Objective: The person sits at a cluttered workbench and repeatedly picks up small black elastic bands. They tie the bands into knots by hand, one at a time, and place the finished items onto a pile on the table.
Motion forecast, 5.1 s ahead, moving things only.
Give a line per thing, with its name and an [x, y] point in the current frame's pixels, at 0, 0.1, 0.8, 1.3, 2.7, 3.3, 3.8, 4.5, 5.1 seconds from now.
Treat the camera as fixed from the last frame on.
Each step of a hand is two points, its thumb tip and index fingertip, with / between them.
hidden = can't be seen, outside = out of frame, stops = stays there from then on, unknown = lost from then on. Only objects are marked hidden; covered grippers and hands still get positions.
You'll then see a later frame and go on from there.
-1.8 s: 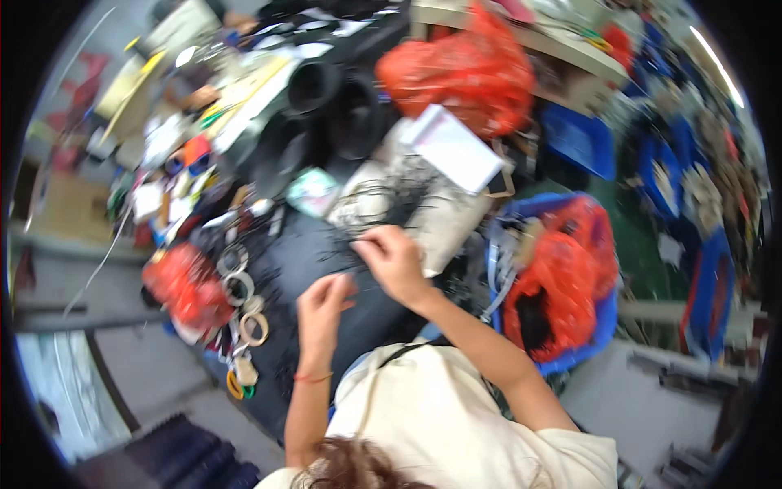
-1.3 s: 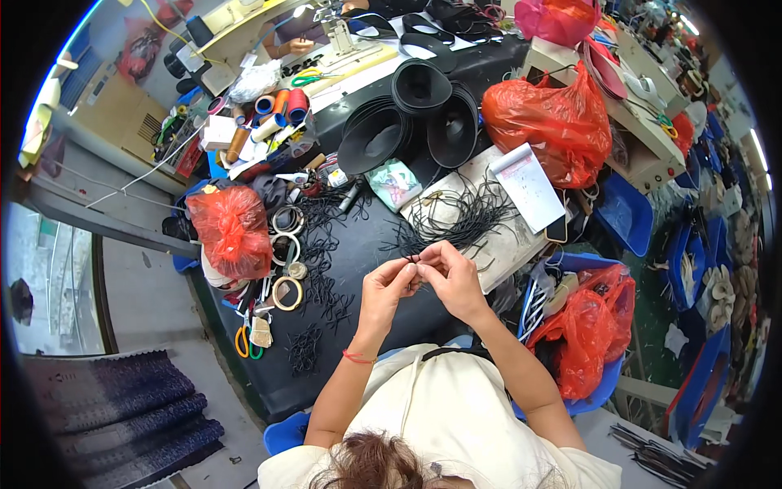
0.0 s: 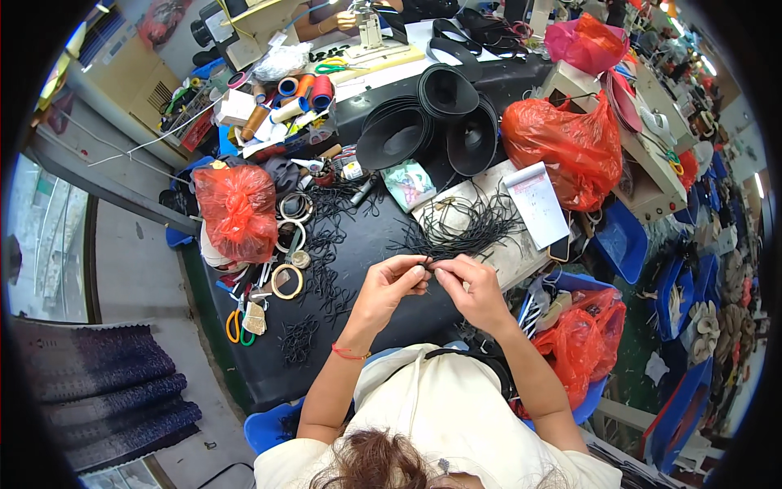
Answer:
black elastic cord: [429, 263] [426, 265] [432, 269] [430, 274] [448, 275] [439, 289] [430, 278] [431, 284] [424, 273]
left hand: [420, 269]/[428, 259] [421, 269]/[426, 259] [418, 268]/[420, 260] [425, 276]/[426, 268] [440, 291]/[443, 280] [437, 294]/[440, 292] [424, 280]/[430, 283] [430, 282]/[438, 290] [413, 276]/[419, 270]
right hand: [444, 274]/[439, 267] [440, 282]/[433, 275] [435, 279]/[428, 278] [435, 282]/[434, 281] [454, 255]/[456, 275] [445, 264]/[447, 283] [438, 284]/[432, 281] [442, 258]/[434, 272] [438, 262]/[431, 267]

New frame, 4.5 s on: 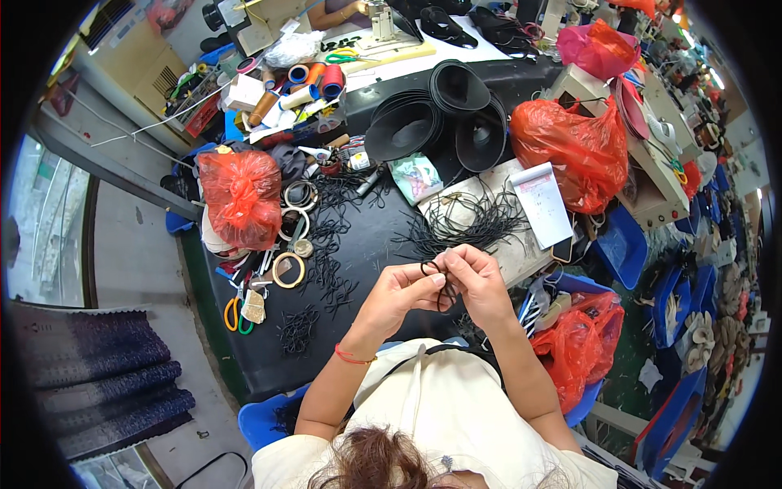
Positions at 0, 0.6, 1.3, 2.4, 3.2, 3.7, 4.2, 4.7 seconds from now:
black elastic cord: hidden hidden hidden [447, 262] [429, 258] [418, 262] stops
left hand: [437, 275]/[445, 284] [419, 269]/[425, 263] [422, 274]/[426, 279] [437, 264]/[441, 260] [420, 261]/[427, 261] [397, 250]/[403, 248] [415, 265]/[420, 267] [417, 267]/[425, 255]
right hand: [450, 251]/[442, 265] [445, 256]/[437, 261] [427, 271]/[431, 269] [456, 270]/[455, 261] [442, 261]/[436, 251] [441, 268]/[441, 258] [445, 268]/[443, 261] [438, 271]/[433, 266]

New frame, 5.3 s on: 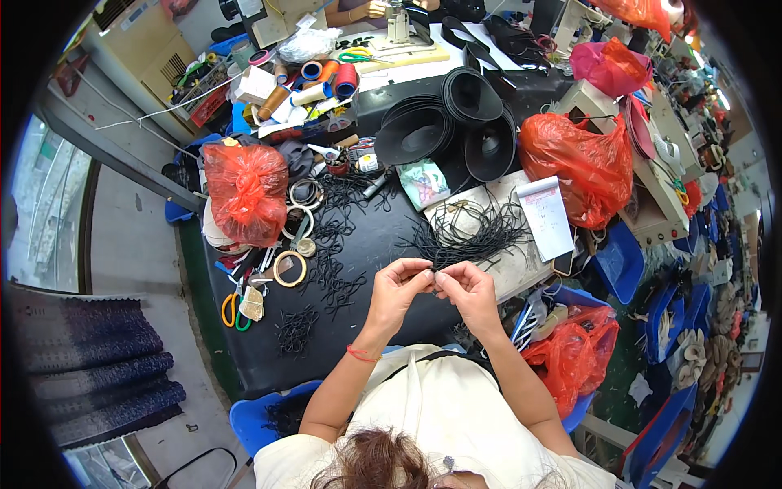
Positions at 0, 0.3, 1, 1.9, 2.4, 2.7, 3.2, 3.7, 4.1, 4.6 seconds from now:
black elastic cord: [434, 271] [429, 271] [441, 285] [449, 292] [440, 280] [439, 276] [436, 275] [441, 283] [346, 284] hidden
left hand: [428, 272]/[429, 266] [429, 273]/[423, 266] [439, 297]/[438, 285] [445, 301]/[443, 298] [437, 281]/[439, 286] [432, 280]/[434, 284] [435, 276]/[444, 282] [438, 284]/[448, 288] [355, 287]/[340, 280] [410, 272]/[411, 264]
right hand: [440, 275]/[440, 276] [434, 271]/[439, 277] [440, 265]/[443, 273] [455, 263]/[461, 286] [447, 280]/[444, 281] [448, 284]/[442, 279] [449, 260]/[439, 257] [452, 256]/[443, 269] [445, 275]/[444, 266] [432, 264]/[430, 255]

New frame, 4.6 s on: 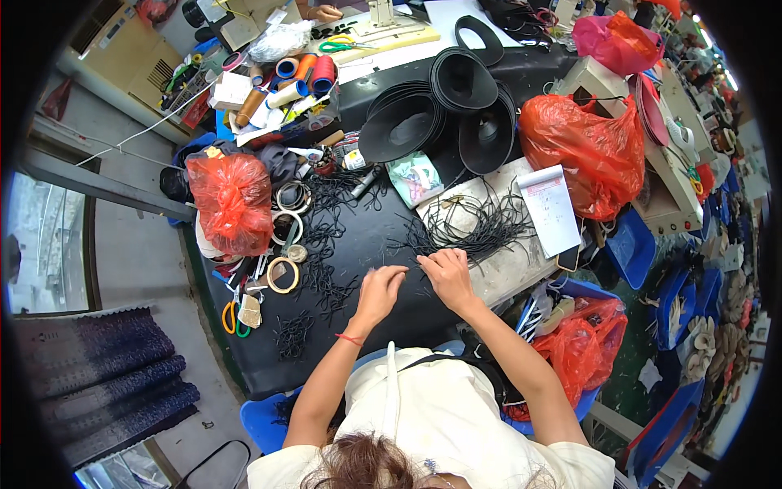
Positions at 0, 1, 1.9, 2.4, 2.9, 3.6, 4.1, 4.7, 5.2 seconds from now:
black elastic cord: [413, 265] [418, 279] [415, 279] [416, 284] [425, 295] [427, 307] [426, 307] [419, 294] [401, 281]
left hand: [402, 277]/[403, 267] [398, 267]/[404, 267] [409, 288]/[417, 276] [411, 285]/[411, 275] [422, 304]/[418, 292] [426, 313]/[421, 312] [424, 315]/[430, 312] [413, 302]/[419, 302] [403, 282]/[417, 278]
right hand: [425, 268]/[421, 259] [435, 284]/[437, 280] [429, 292]/[424, 284] [422, 287]/[423, 289] [424, 286]/[425, 287] [423, 290]/[426, 303] [427, 286]/[432, 301] [425, 299]/[423, 297] [422, 299]/[425, 294]

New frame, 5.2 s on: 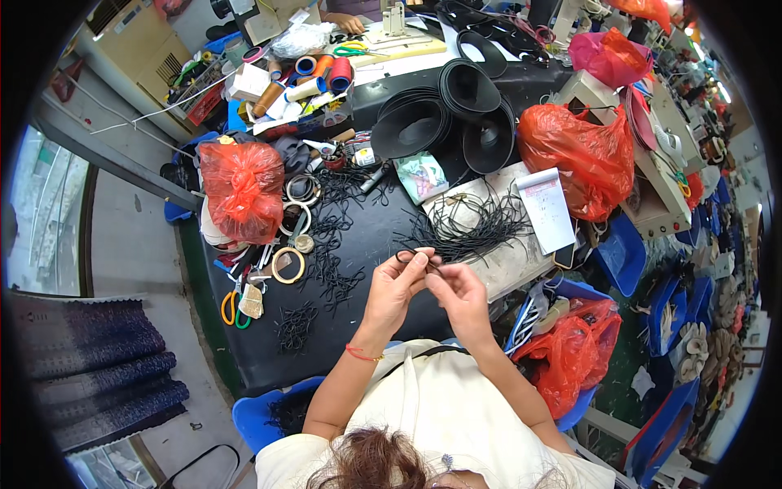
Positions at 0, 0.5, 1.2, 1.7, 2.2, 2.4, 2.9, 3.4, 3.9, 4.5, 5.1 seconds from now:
black elastic cord: [417, 259] [433, 283] [352, 277] [359, 267] stops
black elastic cord: hidden hidden hidden [440, 247] [453, 252] [444, 254] [431, 266] [433, 265] [434, 255] [429, 261] [435, 270]
left hand: [421, 258]/[432, 255] [430, 278]/[441, 285] [362, 281]/[347, 273] [428, 251]/[430, 237] [432, 272]/[437, 270] [432, 259]/[439, 260] [406, 251]/[412, 251] [418, 265]/[421, 268] [423, 265]/[428, 255] [425, 265]/[424, 257] [432, 284]/[422, 254]
right hand: [438, 275]/[439, 271] [443, 256]/[434, 270] [458, 250]/[458, 242] [449, 249]/[448, 243] [475, 241]/[476, 232] [458, 251]/[455, 244] [448, 272]/[449, 262] [452, 273]/[452, 264] [444, 275]/[438, 269] [434, 267]/[437, 273] [439, 258]/[437, 260]

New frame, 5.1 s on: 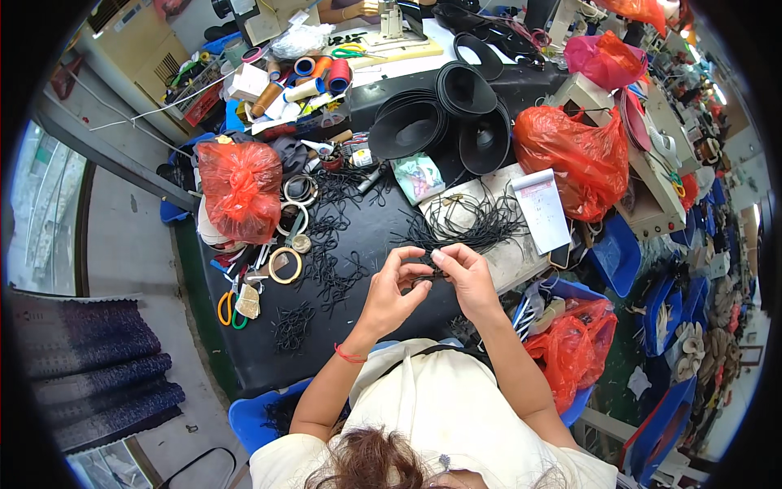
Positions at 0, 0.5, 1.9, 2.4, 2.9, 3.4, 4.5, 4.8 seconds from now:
left hand: [429, 282]/[419, 253] [438, 284]/[443, 280] [433, 265]/[443, 274] [426, 258]/[434, 252] [441, 274]/[446, 268] [430, 274]/[435, 268] [413, 256]/[410, 241] [434, 255]/[438, 255]
right hand: [436, 256]/[434, 258] [450, 247]/[450, 256] [442, 248]/[436, 255] [458, 247]/[444, 257] [449, 259]/[444, 263] [458, 254]/[445, 264] [453, 242]/[450, 239] [458, 250]/[457, 239]

